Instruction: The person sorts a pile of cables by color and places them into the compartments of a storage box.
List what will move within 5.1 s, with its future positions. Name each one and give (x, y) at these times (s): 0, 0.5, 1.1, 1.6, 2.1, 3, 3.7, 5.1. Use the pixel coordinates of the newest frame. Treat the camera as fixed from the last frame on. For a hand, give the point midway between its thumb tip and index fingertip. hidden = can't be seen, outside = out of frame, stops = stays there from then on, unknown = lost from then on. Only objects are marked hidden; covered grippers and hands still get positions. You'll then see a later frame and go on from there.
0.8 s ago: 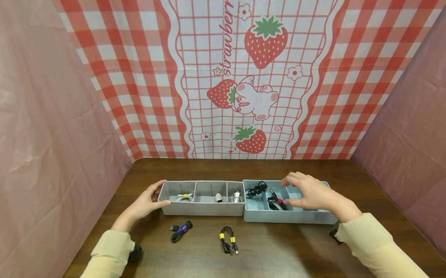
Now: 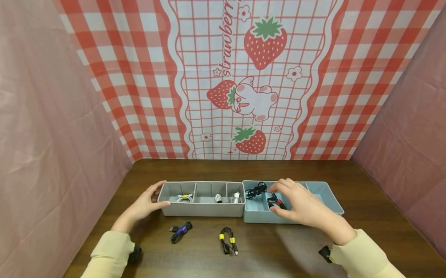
black cable with yellow ties: (227, 240) (227, 240) (227, 240) (227, 240) (227, 240) (229, 235) (228, 237) (244, 233)
right hand: (273, 200) (262, 207) (250, 220) (241, 230) (238, 237) (241, 237) (246, 237) (254, 227)

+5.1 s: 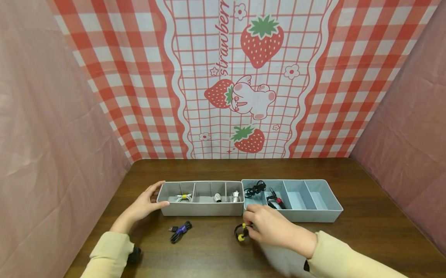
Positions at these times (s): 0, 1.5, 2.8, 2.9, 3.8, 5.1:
black cable with yellow ties: (242, 232) (266, 208) (291, 192) (292, 192) (300, 191) (297, 199)
right hand: (253, 225) (277, 204) (303, 189) (304, 188) (312, 188) (307, 196)

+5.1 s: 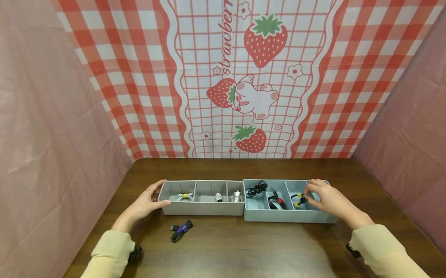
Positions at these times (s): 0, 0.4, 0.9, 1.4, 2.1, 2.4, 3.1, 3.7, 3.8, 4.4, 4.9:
right hand: (309, 197) (309, 197) (305, 192) (303, 189) (290, 184) (283, 183) (255, 186) (233, 195) (231, 196) (215, 205) (204, 215)

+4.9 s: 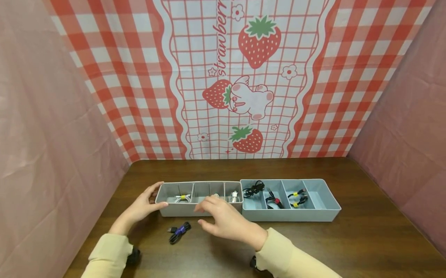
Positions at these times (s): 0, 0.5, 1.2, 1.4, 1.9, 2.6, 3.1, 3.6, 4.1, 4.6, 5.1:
black cable with purple tie: (180, 232) (180, 232) (180, 232) (180, 232) (180, 232) (180, 235) (181, 241) (188, 243) (194, 241) (200, 237) (208, 231)
right hand: (201, 215) (194, 223) (193, 227) (192, 227) (192, 226) (193, 233) (195, 238) (200, 238) (204, 236) (210, 232) (217, 226)

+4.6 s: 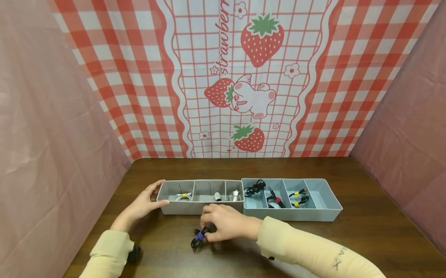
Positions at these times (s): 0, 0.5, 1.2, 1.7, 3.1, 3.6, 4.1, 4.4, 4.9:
black cable with purple tie: (201, 236) (209, 230) (215, 220) (219, 212) (251, 179) (269, 173) (285, 173) (294, 174) (306, 175)
right hand: (210, 230) (218, 224) (224, 215) (228, 207) (262, 176) (281, 171) (297, 172) (306, 174) (318, 176)

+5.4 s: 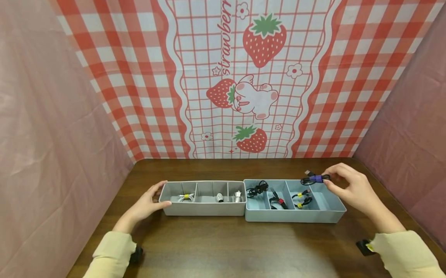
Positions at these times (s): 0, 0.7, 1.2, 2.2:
black cable with purple tie: (315, 179) (323, 189) (328, 192) (326, 196)
right hand: (327, 180) (334, 189) (338, 192) (334, 194)

